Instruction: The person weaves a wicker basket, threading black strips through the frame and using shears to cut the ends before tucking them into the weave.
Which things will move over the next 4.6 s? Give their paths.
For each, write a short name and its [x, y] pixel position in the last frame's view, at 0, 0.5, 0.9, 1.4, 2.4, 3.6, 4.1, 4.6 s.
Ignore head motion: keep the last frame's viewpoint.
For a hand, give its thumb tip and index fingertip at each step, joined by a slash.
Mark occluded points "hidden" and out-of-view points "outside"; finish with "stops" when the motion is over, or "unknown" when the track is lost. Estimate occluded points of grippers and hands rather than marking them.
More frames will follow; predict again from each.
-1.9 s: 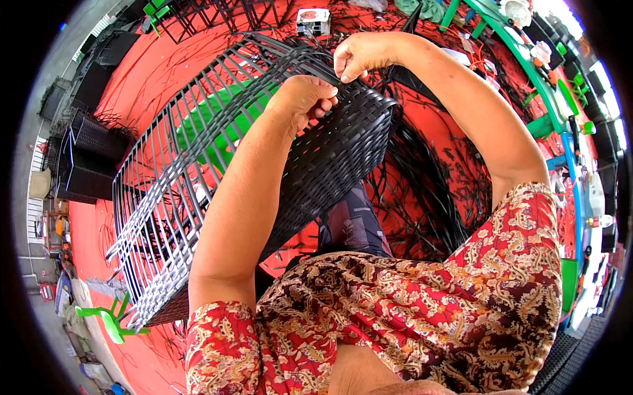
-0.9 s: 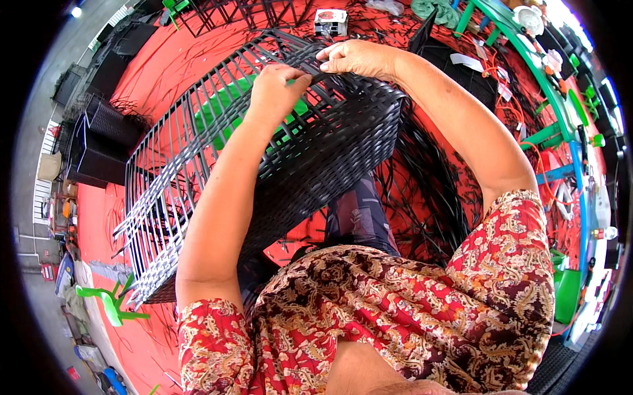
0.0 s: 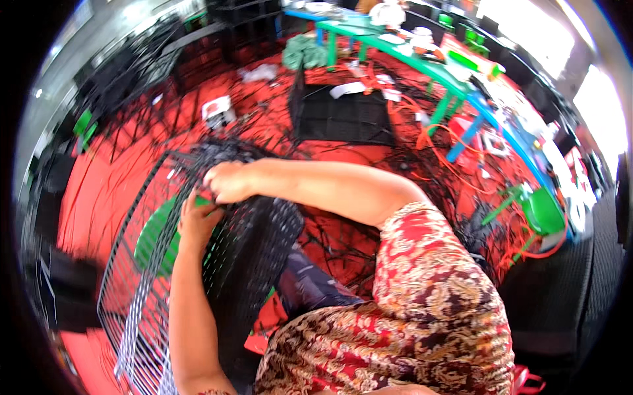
black wicker basket frame: [203, 262] [201, 286] [195, 288] [196, 287] [193, 293] [188, 296] stops
black weaving strip: [210, 196] [218, 200] [204, 203] [214, 215] [202, 236] [193, 255] [171, 261] [186, 269]
left hand: [218, 216]/[215, 207] [223, 210]/[223, 207] [207, 213]/[208, 208] [221, 225]/[217, 215] [206, 245]/[206, 240] [199, 261]/[197, 252] [174, 267]/[178, 264] [190, 277]/[185, 269]
right hand: [218, 205]/[214, 198] [220, 198]/[224, 193] [203, 204]/[205, 202] [211, 216]/[225, 210] [203, 236]/[212, 227] [193, 258]/[200, 251] [178, 264]/[181, 257] [186, 269]/[195, 260]

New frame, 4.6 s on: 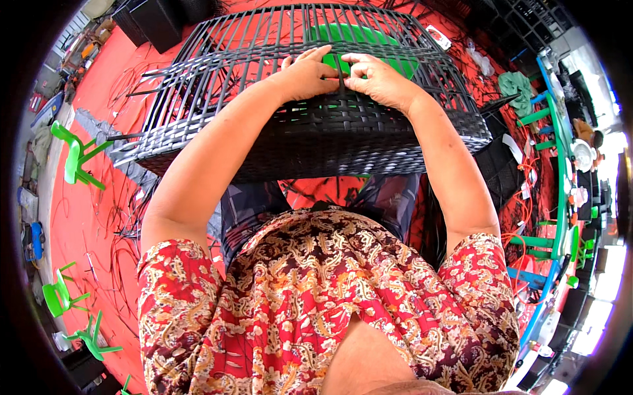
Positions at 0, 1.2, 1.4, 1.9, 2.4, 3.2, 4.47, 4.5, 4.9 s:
black wicker basket frame: [309, 97] [308, 97] [307, 99] [303, 99] [300, 95] [298, 94] [296, 89] stops
black weaving strip: [342, 81] [319, 80] [320, 77] [309, 70] [296, 81] [258, 74] [235, 82] [237, 83] [231, 78]
left hand: [335, 88]/[334, 80] [313, 87]/[314, 70] [315, 87]/[316, 71] [308, 76]/[306, 76] [282, 90]/[285, 82] [249, 82]/[250, 79] [225, 95]/[230, 87] stops
right hand: [348, 81]/[362, 87] [328, 81]/[345, 89] [326, 84]/[342, 90] [325, 64]/[332, 59] [304, 75]/[323, 83] [267, 77]/[274, 78] [241, 79]/[260, 83] [241, 80]/[259, 84] [235, 83]/[249, 78]

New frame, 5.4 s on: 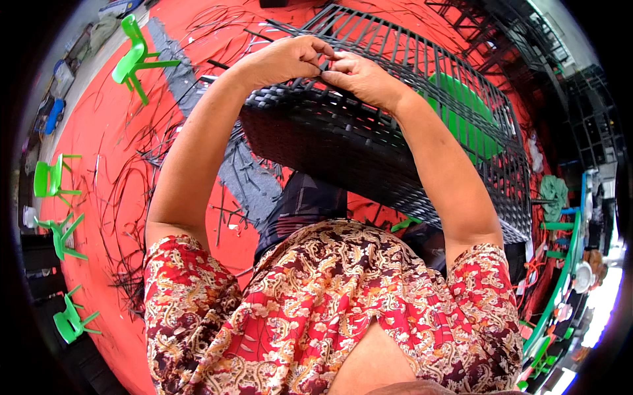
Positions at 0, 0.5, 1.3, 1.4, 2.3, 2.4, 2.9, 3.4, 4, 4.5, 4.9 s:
black weaving strip: [324, 69] [326, 75] [307, 67] [309, 70] [310, 71] [310, 69] [278, 57] [275, 72] [285, 65] [281, 64] [279, 68]
left hand: [315, 74]/[316, 73] [314, 83]/[323, 77] [290, 67]/[299, 63] [290, 72]/[300, 67] [299, 80]/[308, 77] [300, 80]/[306, 78] [269, 67]/[272, 63] [264, 80]/[263, 81] [275, 76]/[267, 68] [275, 71]/[266, 64] [273, 70]/[269, 70]
right hand: [326, 77]/[330, 84] [333, 83]/[342, 94] [313, 70]/[313, 79] [316, 72]/[314, 81] [309, 83]/[320, 85] [311, 81]/[319, 82] [279, 70]/[286, 69] [289, 68]/[286, 80] [291, 66]/[284, 69] [284, 68]/[280, 75] [279, 75]/[281, 73]

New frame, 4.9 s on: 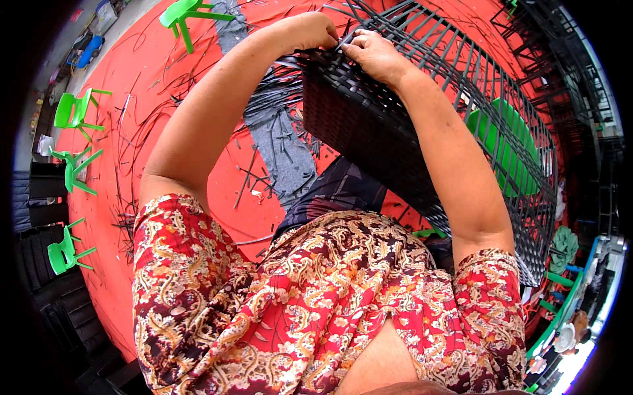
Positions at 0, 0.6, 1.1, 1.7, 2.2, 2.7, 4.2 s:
black wicker basket frame: [430, 128] [436, 125] [430, 130] [423, 123] [433, 139] [437, 141] [424, 144]
black weaving strip: [342, 42] [342, 47] [342, 46] [316, 42] [319, 39] [316, 35] [281, 32]
left hand: [337, 43]/[331, 42] [336, 51]/[339, 49] [333, 51]/[337, 47] [308, 41]/[312, 39] [313, 34]/[318, 34] [313, 32]/[317, 35] [282, 30]/[285, 32]
right hand: [341, 49]/[342, 49] [346, 53]/[352, 59] [345, 53]/[348, 53] [447, 84]/[447, 76] [500, 252]/[495, 249] [440, 255]/[438, 254] [425, 251]/[426, 247]

